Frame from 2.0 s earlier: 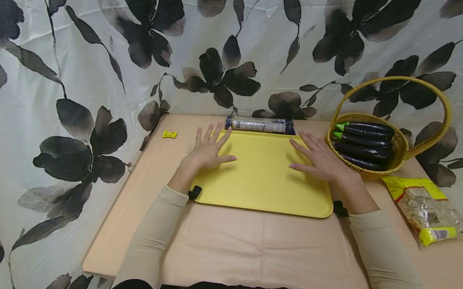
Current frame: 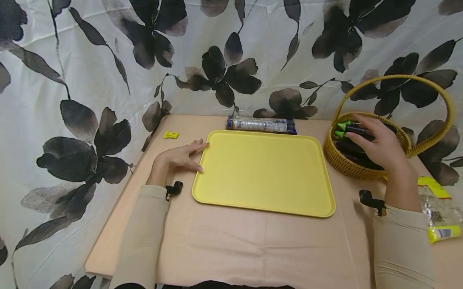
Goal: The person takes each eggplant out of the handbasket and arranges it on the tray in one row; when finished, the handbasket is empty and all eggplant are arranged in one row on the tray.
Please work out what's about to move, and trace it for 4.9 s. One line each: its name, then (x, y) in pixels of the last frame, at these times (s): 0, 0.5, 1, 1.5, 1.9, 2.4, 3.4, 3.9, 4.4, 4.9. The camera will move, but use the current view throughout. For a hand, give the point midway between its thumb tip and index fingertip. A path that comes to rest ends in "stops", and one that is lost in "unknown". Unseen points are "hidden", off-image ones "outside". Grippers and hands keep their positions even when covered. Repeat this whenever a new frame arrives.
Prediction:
slender eggplant with purple stem: (357, 149) (358, 148) (358, 147) (357, 147) (357, 143) (359, 141) (343, 129) (297, 135) (263, 144) (250, 152)
right hand: (351, 123) (353, 141) (355, 146) (356, 146) (355, 139) (357, 138) (346, 125) (298, 125) (261, 133) (247, 143)

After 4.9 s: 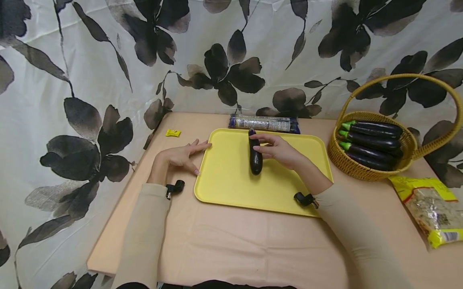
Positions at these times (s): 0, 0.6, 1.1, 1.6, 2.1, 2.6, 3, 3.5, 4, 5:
slender eggplant with purple stem: (255, 153) (240, 158) (232, 158) (225, 160) stops
right hand: (251, 143) (233, 152) (225, 151) (218, 152) (217, 152) (238, 141) (263, 139) (302, 123) (335, 120) (368, 132)

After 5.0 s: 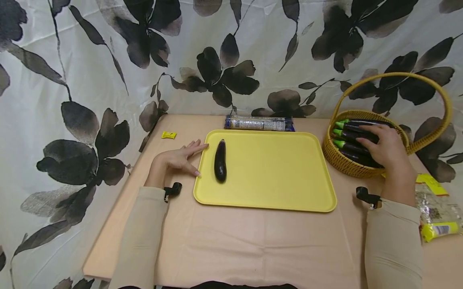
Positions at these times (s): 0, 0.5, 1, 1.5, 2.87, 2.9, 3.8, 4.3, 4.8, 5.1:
short eggplant with green stem: (359, 137) (361, 134) (363, 135) (367, 131) (351, 128) (349, 128) (294, 137) (271, 143) (254, 147) (249, 152)
right hand: (360, 130) (362, 135) (367, 133) (367, 123) (346, 126) (345, 126) (293, 131) (268, 137) (251, 142) (243, 147)

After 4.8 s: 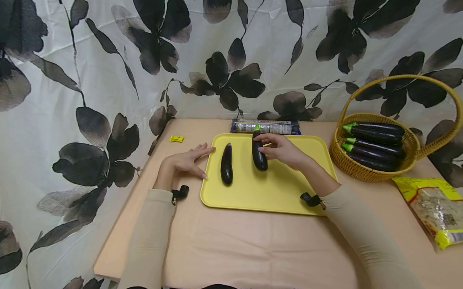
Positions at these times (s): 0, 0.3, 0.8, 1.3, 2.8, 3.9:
short eggplant with green stem: (259, 150) (254, 154) (244, 162) (238, 165) (233, 166) (233, 165)
right hand: (257, 145) (249, 150) (240, 157) (234, 159) (229, 159) (265, 136)

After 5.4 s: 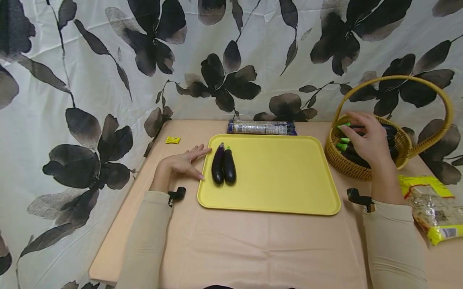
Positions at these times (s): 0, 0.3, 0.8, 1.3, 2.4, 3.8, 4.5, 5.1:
plump eggplant with green stem: (360, 132) (360, 132) (361, 130) (362, 133) (362, 133) (353, 133) (313, 135) (287, 143)
right hand: (345, 118) (353, 121) (357, 122) (358, 130) (359, 129) (347, 125) (310, 127) (283, 138)

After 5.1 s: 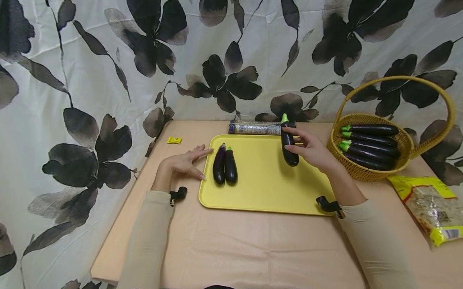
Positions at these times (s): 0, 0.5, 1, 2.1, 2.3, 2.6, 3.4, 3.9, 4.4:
plump eggplant with green stem: (289, 142) (269, 152) (259, 157) (248, 165) (247, 165) (246, 166) (242, 167) stops
right hand: (284, 138) (262, 149) (251, 153) (239, 162) (238, 163) (237, 162) (242, 150) (273, 133) (307, 122)

